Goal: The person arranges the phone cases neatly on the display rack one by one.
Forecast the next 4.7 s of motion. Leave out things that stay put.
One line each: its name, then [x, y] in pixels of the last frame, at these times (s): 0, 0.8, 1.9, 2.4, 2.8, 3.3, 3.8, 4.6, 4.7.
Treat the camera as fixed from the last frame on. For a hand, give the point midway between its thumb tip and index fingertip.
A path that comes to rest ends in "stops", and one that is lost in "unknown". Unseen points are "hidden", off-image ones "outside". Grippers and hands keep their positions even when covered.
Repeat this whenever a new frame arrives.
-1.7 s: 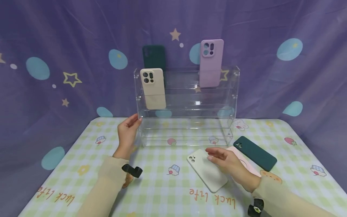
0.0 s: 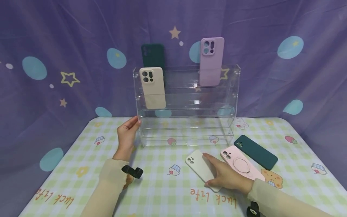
off-white phone case with small camera cutout: [204, 171] [203, 171] [214, 93] [211, 67] [208, 75] [209, 83] [212, 86] stops
right hand: [200, 168] [200, 161] [219, 93] [216, 66] [212, 72] [214, 78] [217, 82] [216, 86] [216, 85]

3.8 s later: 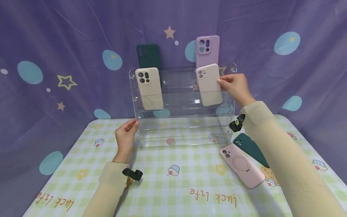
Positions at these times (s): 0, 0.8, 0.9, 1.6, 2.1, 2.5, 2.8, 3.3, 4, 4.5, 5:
pink phone case with ring stand: [242, 166] [242, 166] [242, 166] [242, 166] [242, 166] [242, 166] [241, 166] [240, 166] [241, 165] [244, 165] [228, 155]
right hand: [214, 81] [213, 84] [213, 84] [228, 108] [234, 141] [232, 151] [233, 155] [232, 159] [231, 156] [237, 148] [226, 141]

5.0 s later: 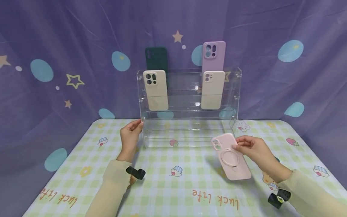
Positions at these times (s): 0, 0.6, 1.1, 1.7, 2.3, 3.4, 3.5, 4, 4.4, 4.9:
pink phone case with ring stand: [232, 157] [194, 129] [169, 110] [158, 97] [155, 105] [156, 112] stops
right hand: [229, 144] [197, 118] [172, 101] [161, 89] [158, 97] [158, 106] [158, 106] [162, 107] stops

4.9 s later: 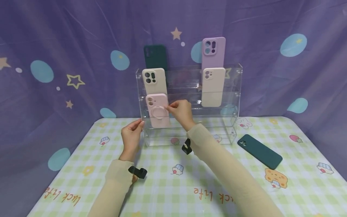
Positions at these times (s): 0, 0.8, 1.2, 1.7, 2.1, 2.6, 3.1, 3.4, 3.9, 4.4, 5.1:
dark green phone case: [260, 151] [260, 151] [260, 151] [260, 151] [259, 151] [259, 152] [261, 158] [264, 157] [254, 136] [237, 113] [220, 93]
right hand: [163, 108] [213, 137] [243, 147] [250, 145] [251, 145] [250, 147] [252, 147] [256, 147] [255, 128] [241, 106] [225, 87]

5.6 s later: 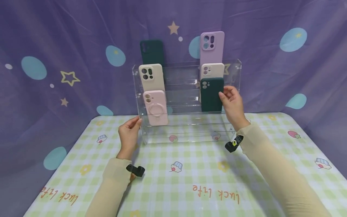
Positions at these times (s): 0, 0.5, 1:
dark green phone case: [212, 95] [208, 101] [207, 105]
right hand: [217, 90] [211, 96] [210, 99]

